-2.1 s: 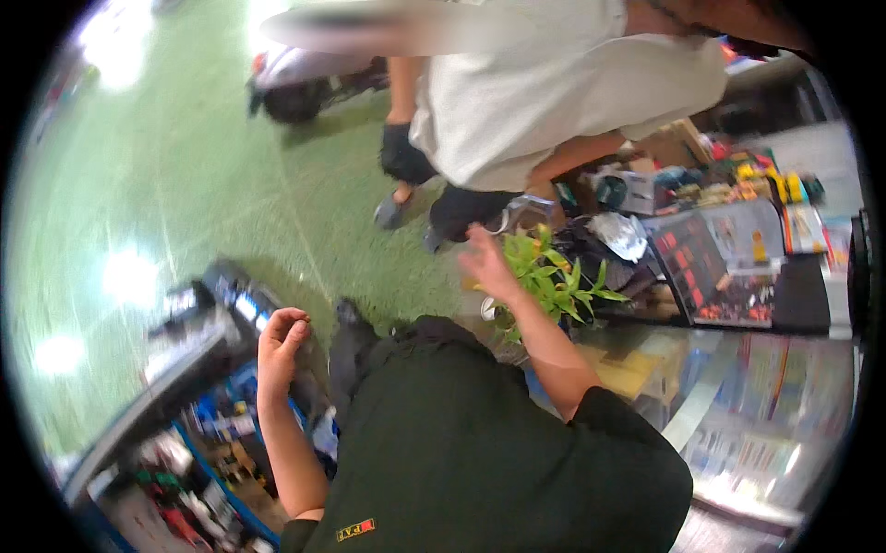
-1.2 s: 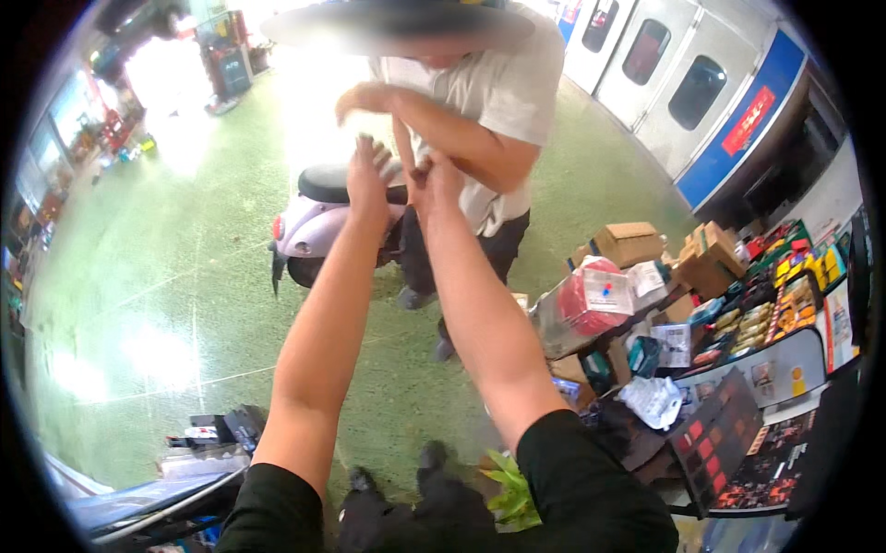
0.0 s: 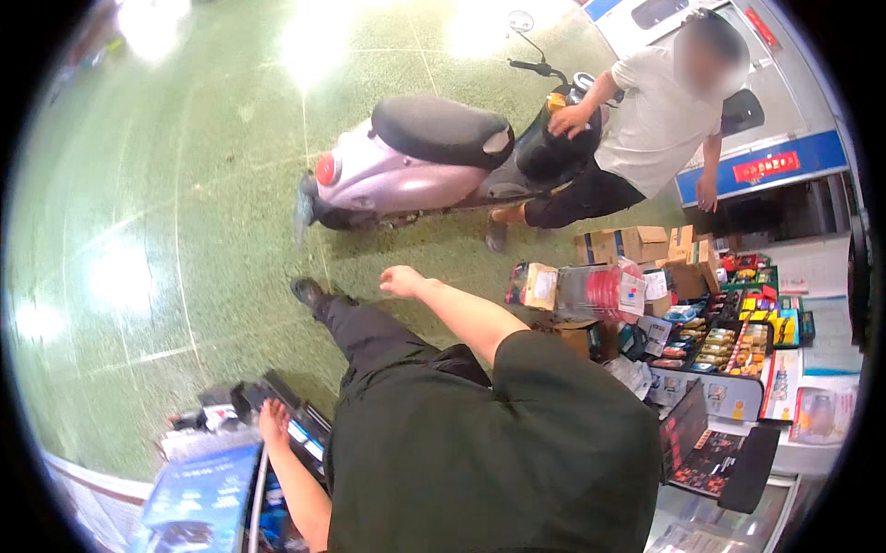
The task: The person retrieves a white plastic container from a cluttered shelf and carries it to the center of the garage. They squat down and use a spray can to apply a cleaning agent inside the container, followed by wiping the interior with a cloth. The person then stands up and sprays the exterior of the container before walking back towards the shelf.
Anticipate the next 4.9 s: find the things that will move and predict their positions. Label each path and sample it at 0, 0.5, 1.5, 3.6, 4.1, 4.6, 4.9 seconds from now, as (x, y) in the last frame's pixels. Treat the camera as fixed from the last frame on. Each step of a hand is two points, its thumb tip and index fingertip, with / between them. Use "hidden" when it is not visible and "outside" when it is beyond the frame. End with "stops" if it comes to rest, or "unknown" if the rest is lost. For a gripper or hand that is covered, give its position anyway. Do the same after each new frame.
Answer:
left hand: (264, 401)/(269, 397) (163, 348)/(172, 351) (95, 223)/(98, 227) unknown
right hand: (381, 289)/(383, 279) (283, 218)/(287, 215) (156, 125)/(162, 126) unknown

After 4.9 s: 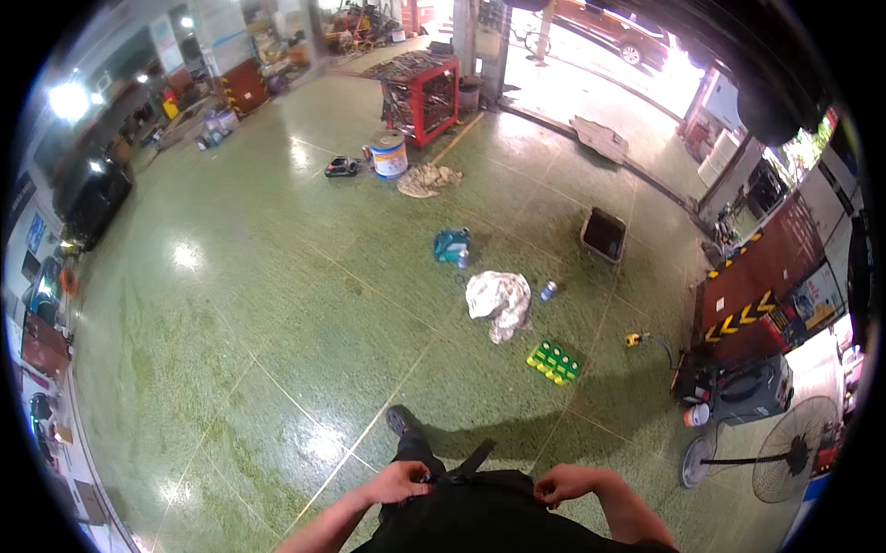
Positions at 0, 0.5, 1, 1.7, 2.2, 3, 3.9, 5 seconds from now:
left hand: (430, 490)/(426, 481) (315, 345)/(308, 355) (251, 221)/(250, 232) (239, 133)/(242, 135) (250, 166)/(248, 170) (291, 92)/(291, 94) (341, 58)/(340, 60) (366, 44)/(365, 46)
right hand: (543, 501)/(541, 502) (405, 350)/(411, 355) (315, 194)/(318, 197) (330, 161)/(333, 163) (325, 124)/(325, 128) (346, 94)/(346, 96) (382, 54)/(384, 57) (403, 36)/(403, 37)

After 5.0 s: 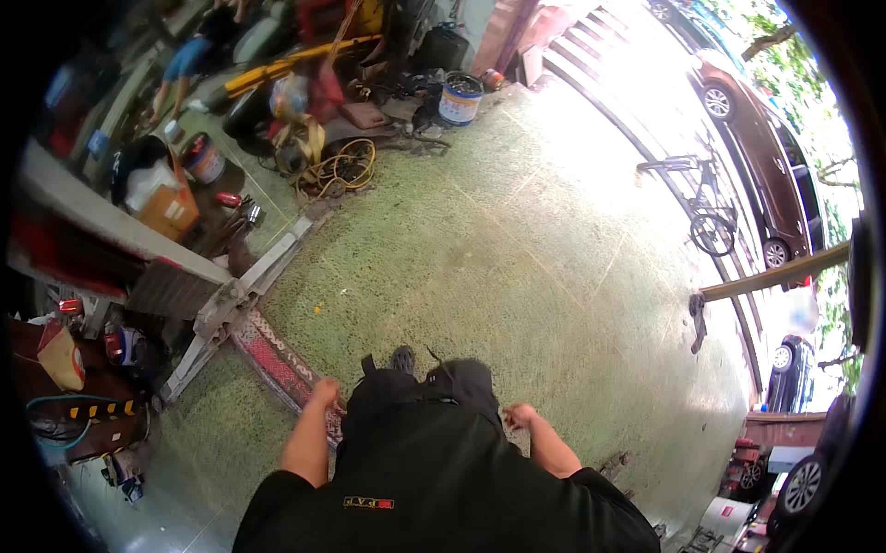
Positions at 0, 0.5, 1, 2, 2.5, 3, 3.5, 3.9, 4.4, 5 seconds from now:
white cut-open plastic jug with red cap: hidden hidden hidden outside outside outside outside outside outside (361, 114)
metal spray gun with clear tubes: hidden hidden hidden hidden hidden hidden hidden outside outside (349, 105)
left hand: (323, 389)/(321, 392) (306, 253)/(308, 259) (340, 212)/(339, 220) (332, 93)/(336, 94) (337, 50)/(333, 57) (347, 55)/(346, 66) (361, 57)/(361, 70) (376, 70)/(380, 76) (394, 87)/(391, 92) (478, 155)/(473, 158)
right hand: (490, 401)/(490, 407) (478, 236)/(478, 243) (457, 106)/(458, 112) (359, 10)/(359, 13) outside outside outside outside outside (348, 79)/(346, 79)

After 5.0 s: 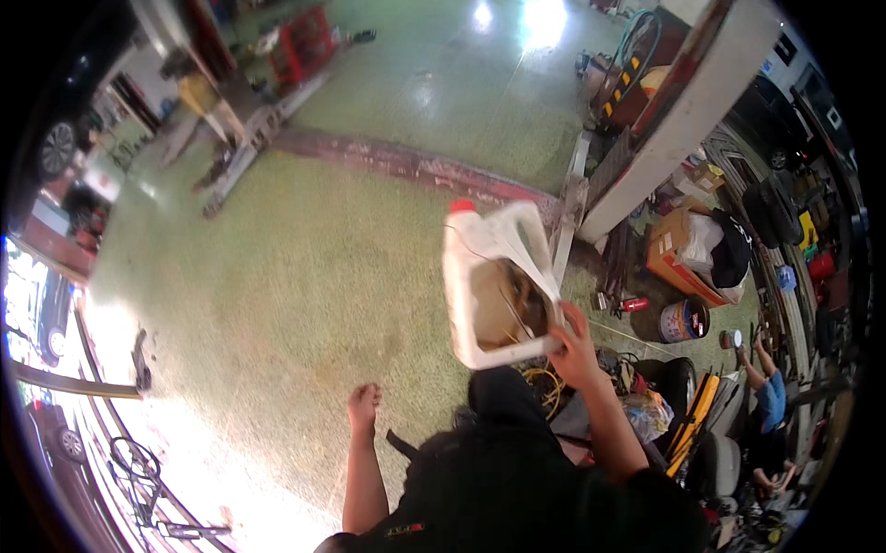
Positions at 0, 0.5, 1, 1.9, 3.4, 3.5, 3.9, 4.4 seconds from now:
white cut-open plastic jug with red cap: (501, 283) (385, 131) (372, 56) (408, 10) outside outside outside outside
metal spray gun with clear tubes: (523, 301) (407, 143) (385, 63) (416, 14) outside outside outside outside
left hand: (369, 386)/(374, 387) (315, 205)/(314, 200) (352, 70)/(354, 68) (350, 24)/(350, 24) (368, 33)/(367, 34) (371, 25)/(371, 28) (351, 11)/(352, 14) (355, 18)/(356, 18)
right hand: (552, 348)/(551, 335) (441, 161)/(432, 150) (409, 82)/(405, 74) (420, 21)/(421, 16) outside outside outside outside

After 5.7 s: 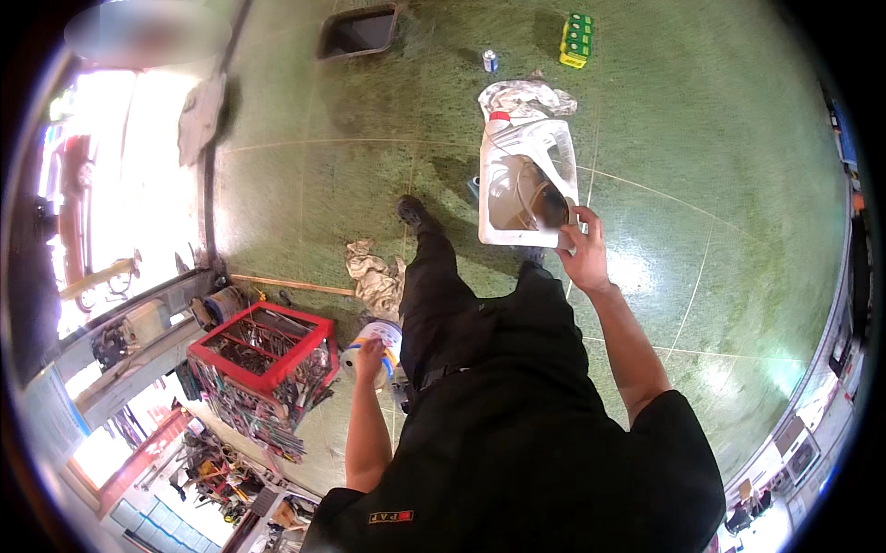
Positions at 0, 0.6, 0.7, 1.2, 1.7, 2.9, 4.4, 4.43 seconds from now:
white cut-open plastic jug with red cap: (527, 182) (399, 94) (401, 81) (417, 62) (442, 61) (439, 67) (445, 64) (446, 63)
metal spray gun with clear tubes: (544, 202) (413, 109) (412, 95) (422, 72) (443, 69) (454, 72) (450, 49) (448, 41)
left hand: (379, 342)/(382, 340) (269, 228)/(272, 226) (273, 183)/(276, 181) (354, 74)/(357, 74) (421, 66)/(427, 63) (442, 69)/(444, 68) (427, 56)/(434, 45) (428, 57)/(435, 46)
right hand: (563, 249)/(564, 229) (429, 144)/(427, 129) (427, 131)/(425, 116) (435, 96)/(433, 86) (456, 90)/(455, 84) (466, 89)/(463, 84) (465, 45)/(458, 49) (465, 44)/(459, 48)

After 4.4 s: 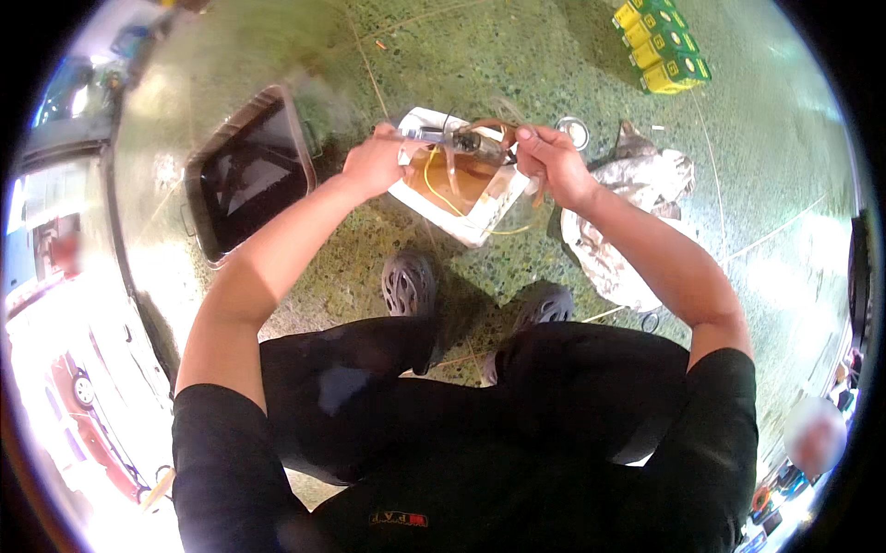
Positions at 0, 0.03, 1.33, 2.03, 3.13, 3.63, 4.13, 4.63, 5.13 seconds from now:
white cut-open plastic jug with red cap: (457, 176) (457, 170) (462, 136) (459, 133) (410, 173) stops
metal spray gun with clear tubes: (464, 141) (466, 132) (515, 74) (750, 143) (806, 163) (787, 179) (646, 183) (653, 185) (641, 173)
stained white rag: (626, 231) (626, 231) (626, 231) (626, 231) (635, 225) (609, 308) (602, 291) stops
left hand: (408, 171)/(409, 137) (410, 173)/(410, 138) (435, 177)/(439, 159) (427, 179)/(429, 171) (639, 188)/(637, 161) (592, 325)/(596, 319) (537, 249)/(547, 238) (316, 239)/(315, 217) (396, 227)/(398, 212)
right hand: (521, 130)/(504, 147) (522, 128)/(505, 144) (585, 41)/(536, 57) (839, 203)/(818, 183) unknown

